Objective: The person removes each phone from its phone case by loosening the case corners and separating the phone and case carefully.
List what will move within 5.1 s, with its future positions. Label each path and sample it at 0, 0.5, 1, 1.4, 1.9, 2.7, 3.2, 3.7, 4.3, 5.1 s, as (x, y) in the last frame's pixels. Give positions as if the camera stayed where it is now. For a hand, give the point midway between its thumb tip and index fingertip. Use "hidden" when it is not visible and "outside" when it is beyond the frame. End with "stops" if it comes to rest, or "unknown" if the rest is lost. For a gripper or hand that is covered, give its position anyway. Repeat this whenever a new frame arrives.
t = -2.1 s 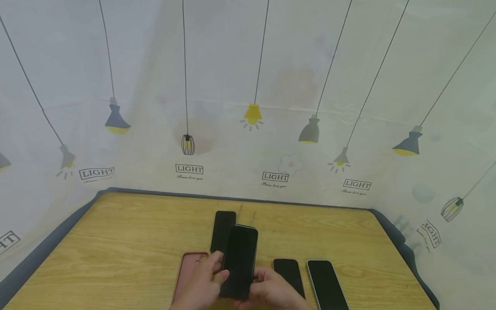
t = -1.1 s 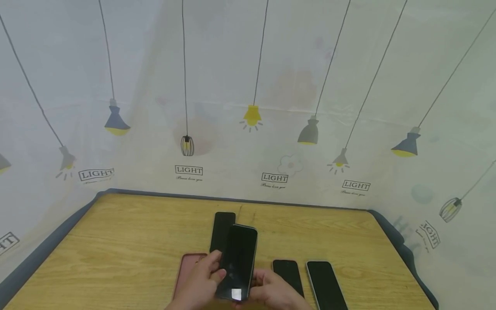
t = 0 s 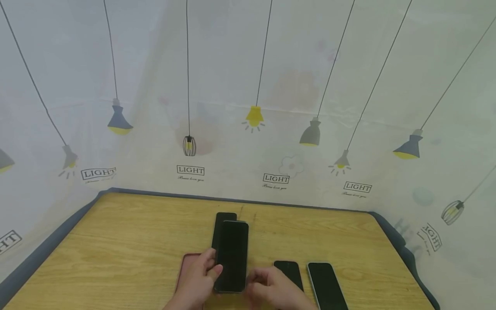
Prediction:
silver-edged smartphone: (232, 257) (233, 256) (237, 259) (239, 260) (240, 260) (240, 261) (241, 261) (242, 260) (246, 255) (258, 243)
right hand: (247, 281) (248, 283) (242, 286) (238, 281) (240, 277) (250, 283) (246, 279) (250, 277) (257, 274) (266, 260)

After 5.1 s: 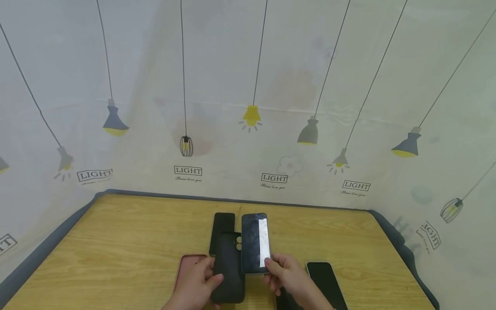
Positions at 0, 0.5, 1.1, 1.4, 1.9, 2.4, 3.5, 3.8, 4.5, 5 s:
black phone case: (229, 268) (226, 271) (223, 272) (223, 272) (223, 273) (222, 273) (226, 276) (228, 280) (233, 283) (231, 286)
left hand: (225, 265) (222, 268) (220, 267) (222, 268) (222, 268) (222, 269) (223, 272) (225, 276) (229, 283) (226, 291)
right hand: (265, 260) (267, 253) (267, 249) (265, 250) (262, 249) (261, 248) (265, 247) (265, 244) (264, 248) (264, 250)

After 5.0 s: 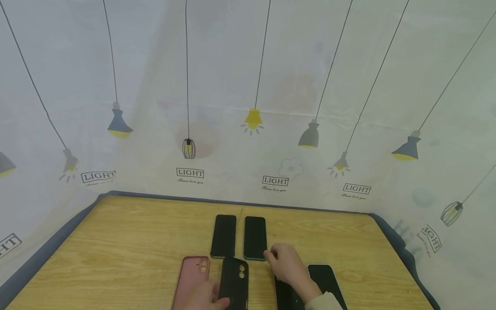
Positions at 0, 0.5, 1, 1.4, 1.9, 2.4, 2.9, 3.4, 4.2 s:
black phone case: (234, 283) (233, 283) (233, 284) (231, 272) stops
left hand: (228, 293) (224, 298) (224, 300) (224, 293) (242, 287) (251, 287) (258, 289) stops
right hand: (265, 252) (269, 255) (271, 254) (275, 253) (286, 256) (293, 259) (294, 270) (291, 277) (288, 279)

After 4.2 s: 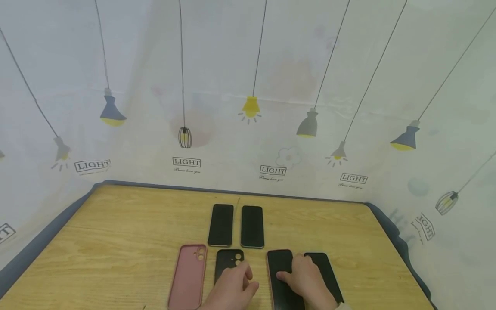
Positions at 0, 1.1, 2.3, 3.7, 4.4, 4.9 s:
black smartphone: (283, 282) (275, 268) (264, 265) (267, 273) stops
pink phone case: (281, 282) (275, 269) (264, 266) (266, 273) stops
right hand: (285, 267) (282, 248) (272, 246) (279, 247) (281, 251) (283, 251)

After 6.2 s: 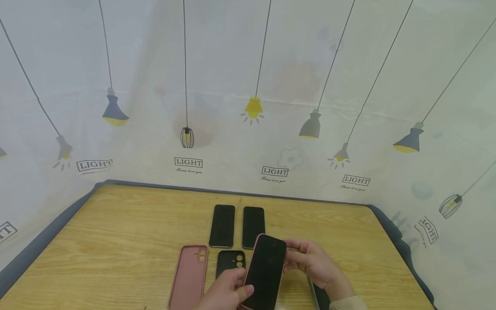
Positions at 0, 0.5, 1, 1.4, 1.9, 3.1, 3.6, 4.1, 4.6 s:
black smartphone: (264, 272) (264, 270) (263, 266) (263, 264) stops
pink phone case: (263, 272) (263, 270) (263, 266) (262, 264) stops
left hand: (257, 281) (257, 276) (257, 274) (257, 272) (256, 270) stops
right hand: (278, 244) (276, 245) (274, 255) (272, 259) (269, 267) (264, 277) stops

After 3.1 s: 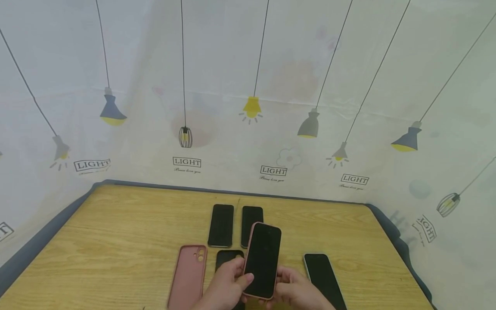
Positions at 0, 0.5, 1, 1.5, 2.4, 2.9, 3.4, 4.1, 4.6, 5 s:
pink phone case: (261, 261) (261, 261) (260, 261) (259, 261) (258, 258) (258, 260) (261, 261) (248, 256) stops
right hand: (263, 276) (262, 277) (263, 278) (263, 278) (272, 287) (268, 284) (259, 279) (262, 276) (268, 274) (269, 274)

